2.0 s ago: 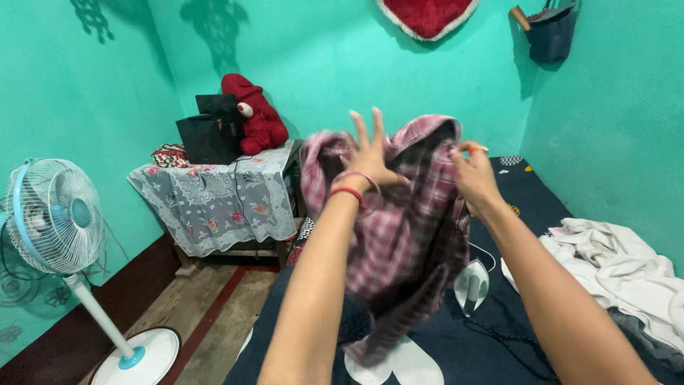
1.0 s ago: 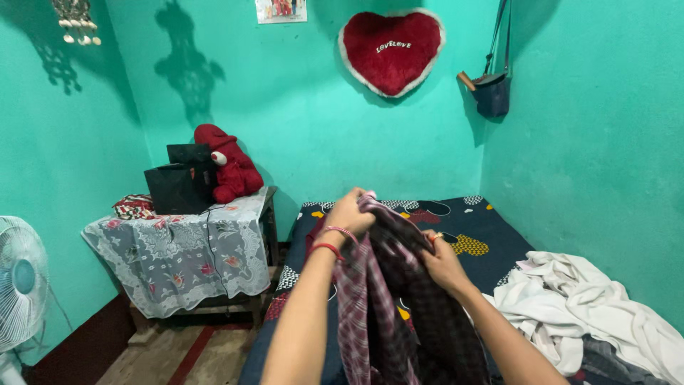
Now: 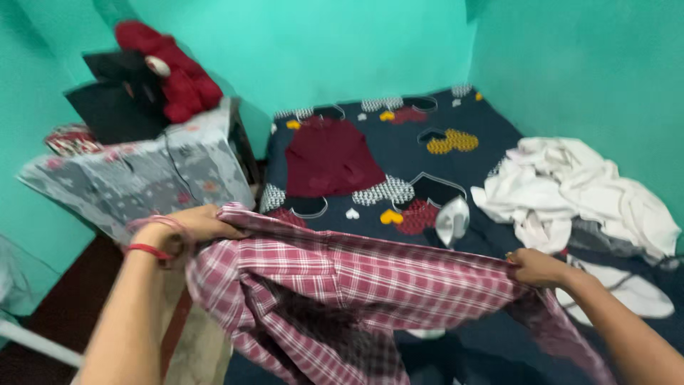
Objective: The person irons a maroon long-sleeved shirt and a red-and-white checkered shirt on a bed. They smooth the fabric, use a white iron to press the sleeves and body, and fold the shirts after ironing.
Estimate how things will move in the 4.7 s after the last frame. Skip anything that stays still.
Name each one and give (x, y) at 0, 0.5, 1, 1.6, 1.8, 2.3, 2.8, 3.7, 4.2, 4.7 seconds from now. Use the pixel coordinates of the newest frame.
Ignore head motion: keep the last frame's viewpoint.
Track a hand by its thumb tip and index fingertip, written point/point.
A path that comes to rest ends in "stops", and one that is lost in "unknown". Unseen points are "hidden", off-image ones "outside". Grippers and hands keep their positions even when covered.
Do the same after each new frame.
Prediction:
red-and-white checkered shirt: (337, 299) (351, 299) (345, 308) (322, 304) (322, 312) (330, 288) (323, 291) stops
left hand: (240, 238)/(244, 234) (317, 243)/(289, 224) (326, 320)/(318, 300) (318, 267)/(303, 247) (314, 268)/(302, 264) (341, 257)/(327, 239) (339, 316)/(346, 301) (344, 272)/(327, 257) (338, 273)/(325, 261) (331, 268)/(315, 256)
right hand: (513, 271)/(514, 271) (472, 280)/(470, 277) (445, 275)/(446, 271) (473, 300)/(489, 294) (485, 289)/(495, 291) (505, 267)/(513, 265) (411, 289)/(400, 275) (515, 278)/(521, 279) unknown

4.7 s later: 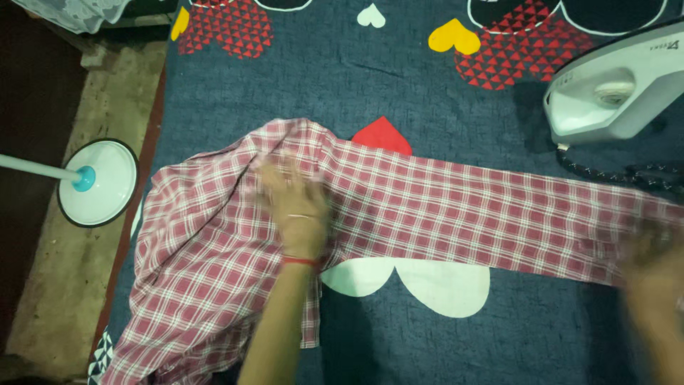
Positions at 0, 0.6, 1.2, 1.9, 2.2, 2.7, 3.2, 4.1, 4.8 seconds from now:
red-and-white checkered shirt: (294, 225) (303, 218) (292, 215) (296, 212) (289, 216) (291, 211) (277, 213) (280, 210) (274, 208)
white electric iron: (617, 88) (617, 88) (617, 88) (632, 66) outside (366, 230) (345, 190) (380, 196) (434, 187)
left hand: (312, 179)/(283, 155) (301, 161)/(278, 139) (359, 178)/(339, 153) (362, 175)/(343, 149) (355, 177)/(335, 150) (343, 182)/(324, 151) (342, 182)/(317, 154) (334, 181)/(317, 155) (331, 180)/(319, 154)

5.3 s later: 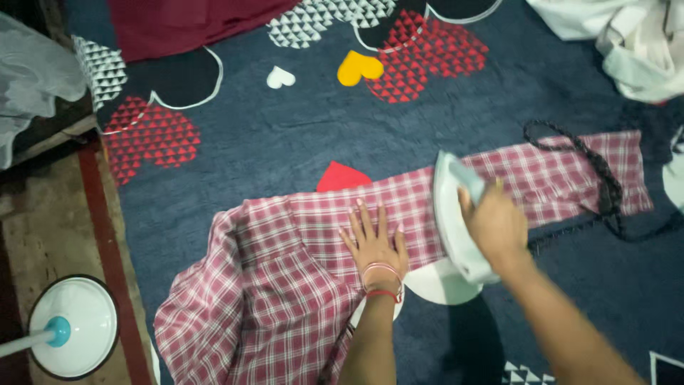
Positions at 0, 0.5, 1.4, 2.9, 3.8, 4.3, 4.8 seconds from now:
red-and-white checkered shirt: (310, 273) (311, 268) (322, 269) (296, 290) (280, 302) stops
white electric iron: (465, 216) (513, 214) (581, 207) (448, 226) (356, 266) (321, 247) (363, 239)
left hand: (402, 229)/(381, 206) (398, 228)/(379, 203) (398, 231)/(380, 206) (348, 266)/(326, 245) (328, 271)/(299, 253) unknown
right hand: (463, 194)/(492, 194) (510, 197)/(548, 197) (576, 182)/(614, 185) (434, 204)/(458, 198) (349, 242)/(373, 221) (314, 227)/(340, 211) (358, 215)/(387, 196)

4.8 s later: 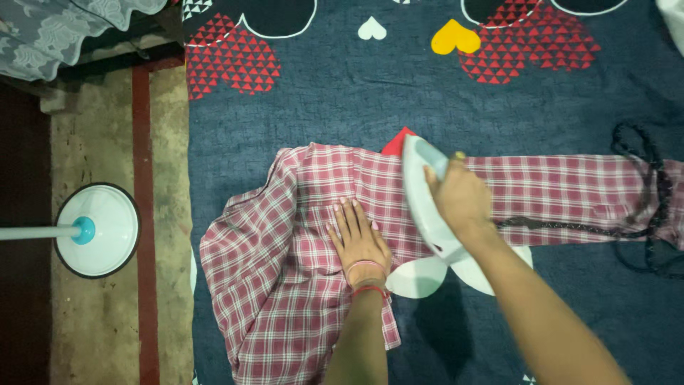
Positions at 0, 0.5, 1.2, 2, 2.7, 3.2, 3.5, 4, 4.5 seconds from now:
red-and-white checkered shirt: (321, 241) (319, 234) (328, 230) (395, 222) (393, 215) (372, 218) (348, 235) (368, 271) (540, 325)
white electric iron: (435, 197) (535, 191) (608, 199) outside (644, 45) (641, 28) stops
left hand: (374, 225)/(352, 200) (370, 222)/(348, 198) (370, 222)/(348, 199) (523, 208)/(495, 184) (517, 207)/(491, 181) (516, 202)/(484, 180) (462, 186)/(397, 192) (389, 174)/(385, 174) unknown
right hand: (428, 174)/(460, 162) (539, 163)/(576, 161) (623, 166)/(658, 174) outside (633, 82)/(665, 64) (523, 173)/(531, 143) (520, 236)/(520, 232) (477, 289)/(464, 277) (559, 178)/(554, 145)

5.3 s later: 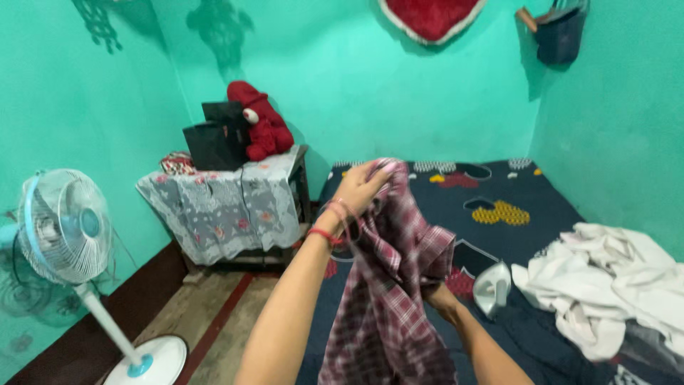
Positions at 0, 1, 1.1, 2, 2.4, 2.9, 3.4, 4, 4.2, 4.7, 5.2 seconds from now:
red-and-white checkered shirt: (390, 283) (394, 247) (384, 261) (388, 231) (410, 264) (408, 345) (414, 354) (410, 330) (409, 332) (405, 320) (406, 326)
left hand: (394, 170)/(398, 169) (282, 166)/(279, 162) (274, 179)/(278, 176) (300, 176)/(297, 164) (289, 245)/(302, 244) (299, 382)/outside outside (350, 285)/(337, 274) (348, 280)/(340, 274) (348, 271)/(341, 261) (372, 319)/(361, 304)
right hand: (414, 287)/(412, 274) (566, 187)/(560, 176) (560, 207)/(555, 195) (529, 181)/(526, 168) (544, 270)/(535, 269) outside outside (461, 283)/(463, 283) (462, 292)/(465, 287) (442, 275)/(447, 265) (438, 311)/(445, 301)

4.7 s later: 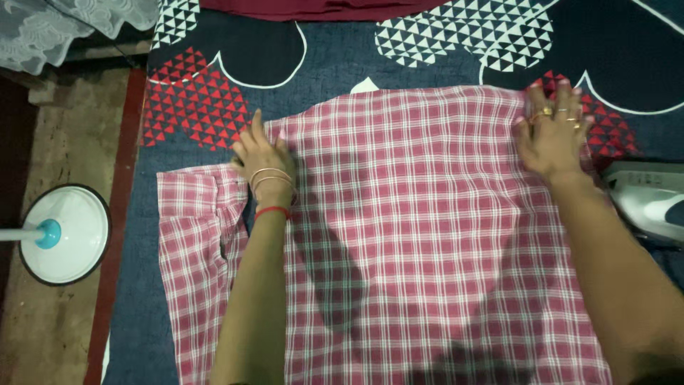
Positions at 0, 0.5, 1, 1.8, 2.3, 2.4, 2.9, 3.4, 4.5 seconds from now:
red-and-white checkered shirt: (422, 251) (428, 283) (424, 309) outside outside outside (439, 369) (438, 329) (418, 315)
white electric iron: (650, 201) (650, 201) (650, 201) (650, 201) (650, 201) (650, 201) (650, 201) (668, 200) outside
left hand: (285, 141)/(261, 115) (353, 274)/(325, 242) (355, 383)/(327, 344) outside outside outside (587, 368)/(598, 316) (587, 266)/(591, 220) (413, 348)/(390, 309)
right hand: (515, 123)/(533, 89) (500, 242)/(517, 209) (510, 353)/(535, 321) outside outside outside (637, 327)/outside (606, 236)/(630, 217) (514, 346)/(530, 330)

